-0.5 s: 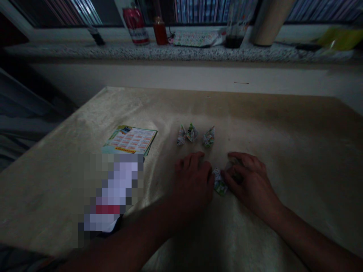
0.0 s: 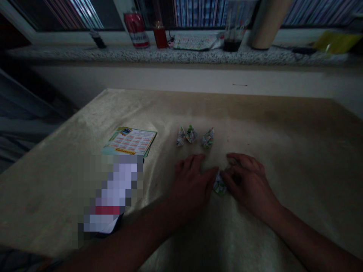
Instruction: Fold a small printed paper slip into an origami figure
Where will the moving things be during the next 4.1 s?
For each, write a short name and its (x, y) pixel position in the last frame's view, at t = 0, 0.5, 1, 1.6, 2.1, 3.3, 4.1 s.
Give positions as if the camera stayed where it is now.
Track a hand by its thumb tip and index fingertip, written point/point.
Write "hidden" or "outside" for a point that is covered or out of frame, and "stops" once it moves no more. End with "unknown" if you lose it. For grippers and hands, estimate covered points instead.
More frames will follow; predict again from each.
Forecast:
small printed paper slip: (220, 184) (221, 183) (220, 183) (226, 180) (237, 180) (234, 181) (232, 187)
left hand: (214, 178)/(219, 170) (215, 179)/(218, 169) (215, 179)/(216, 168) (221, 181)/(219, 174) (231, 190)/(225, 183) (227, 186)/(225, 191) (226, 188)/(219, 195)
right hand: (223, 175)/(226, 180) (225, 177)/(229, 179) (228, 180)/(223, 173) (223, 184)/(222, 189) (230, 184)/(234, 195) (234, 182)/(229, 191) (248, 184)/(231, 196)

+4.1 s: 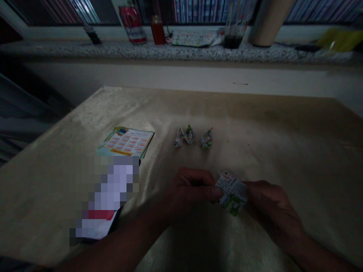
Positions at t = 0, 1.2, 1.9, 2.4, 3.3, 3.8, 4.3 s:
small printed paper slip: (231, 193) (230, 189) (230, 181) (231, 184) (230, 187) (229, 192) (233, 196)
left hand: (226, 194)/(218, 200) (217, 194)/(221, 189) (223, 192)/(227, 191) (221, 188)/(218, 199) (227, 198)/(229, 182) (228, 199)/(226, 206) (228, 201)/(227, 201)
right hand: (249, 190)/(231, 202) (244, 193)/(238, 183) (242, 192)/(241, 191) (237, 188)/(244, 200) (234, 192)/(236, 183) (229, 199)/(226, 198) (230, 203)/(228, 206)

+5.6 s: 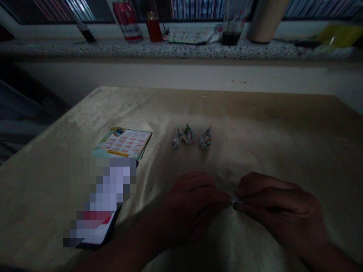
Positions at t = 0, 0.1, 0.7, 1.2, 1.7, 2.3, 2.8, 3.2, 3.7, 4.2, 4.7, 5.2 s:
small printed paper slip: (234, 201) (233, 200) (231, 202) (231, 204) (233, 192) (229, 189) (230, 191) (238, 202) (238, 209) (238, 208) (236, 216) (228, 193)
left hand: (227, 203)/(229, 206) (230, 204)/(228, 202) (230, 211)/(231, 208) (228, 211)/(228, 214) (219, 198)/(225, 195) (223, 203)/(228, 188) (223, 197)/(229, 188) (233, 208)/(235, 190) (232, 209)/(231, 200) (233, 212)/(229, 201) (240, 232)/(243, 205) (227, 207)/(228, 200)
right hand: (236, 204)/(242, 212) (239, 205)/(244, 212) (239, 204)/(232, 205) (235, 206)/(233, 208) (234, 194)/(235, 189) (233, 197)/(231, 183) (236, 194)/(229, 183) (234, 197)/(231, 194) (231, 200)/(229, 201) (229, 204)/(231, 203) (225, 218)/(227, 195) (235, 204)/(230, 202)

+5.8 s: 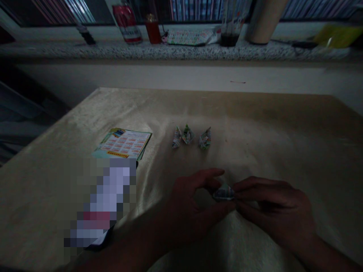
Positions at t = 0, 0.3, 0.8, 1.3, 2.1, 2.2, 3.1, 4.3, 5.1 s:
small printed paper slip: (224, 193) (224, 191) (231, 187) (226, 194) (227, 197) (226, 195) (231, 191) (230, 194) (230, 203)
left hand: (231, 206)/(225, 182) (229, 197)/(231, 193) (227, 187)/(227, 184) (227, 196)/(232, 190) (237, 216)/(235, 192) (235, 208)/(233, 193) (232, 198)/(239, 196) (235, 203)/(232, 201) (229, 209)/(228, 220)
right hand: (232, 201)/(232, 202) (231, 198)/(232, 200) (227, 194)/(228, 193) (229, 195)/(228, 198) (235, 195)/(231, 192) (235, 195)/(229, 195) (238, 194)/(235, 198) (234, 196)/(232, 195) (230, 200)/(232, 211)

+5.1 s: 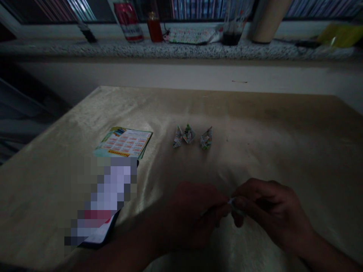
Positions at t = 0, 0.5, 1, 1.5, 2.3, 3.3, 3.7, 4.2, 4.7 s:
small printed paper slip: (231, 202) (231, 199) (235, 214) (232, 208) (234, 206) (232, 197) (230, 198) (227, 193) (224, 203)
left hand: (230, 209)/(228, 220) (232, 202)/(228, 217) (238, 206)/(224, 230) (236, 196)/(220, 223) (239, 200)/(220, 224) (231, 189)/(233, 201) (229, 196)/(230, 191) (224, 184)/(224, 197) (231, 189)/(222, 203)
right hand: (231, 200)/(233, 210) (231, 205)/(234, 214) (234, 217)/(243, 238) (231, 216)/(232, 234) (236, 217)/(249, 242) (237, 192)/(234, 201) (239, 190)/(238, 199) (233, 192)/(232, 188) (226, 207)/(222, 190)

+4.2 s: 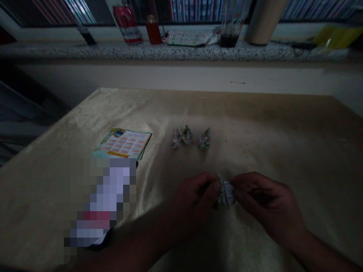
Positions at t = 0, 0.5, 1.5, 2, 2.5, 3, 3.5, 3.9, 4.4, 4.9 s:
small printed paper slip: (226, 193) (222, 203) (229, 194) (228, 192) (221, 197) (220, 197) (226, 196) (225, 190) (229, 185) (229, 194)
left hand: (223, 184)/(222, 197) (229, 189)/(221, 204) (234, 212)/(238, 196) (225, 200)/(227, 211) (229, 202)/(215, 222) (226, 201)/(211, 220) (223, 186)/(221, 204) (224, 188)/(224, 199) (224, 190)/(225, 191) (229, 198)/(225, 199)
right hand: (231, 192)/(231, 188) (224, 207)/(220, 190) (230, 197)/(235, 193) (232, 200)/(237, 217) (226, 215)/(238, 236) (223, 209)/(238, 230) (230, 197)/(232, 220) (225, 203)/(225, 208) (231, 193)/(232, 201) (228, 193)/(230, 203)

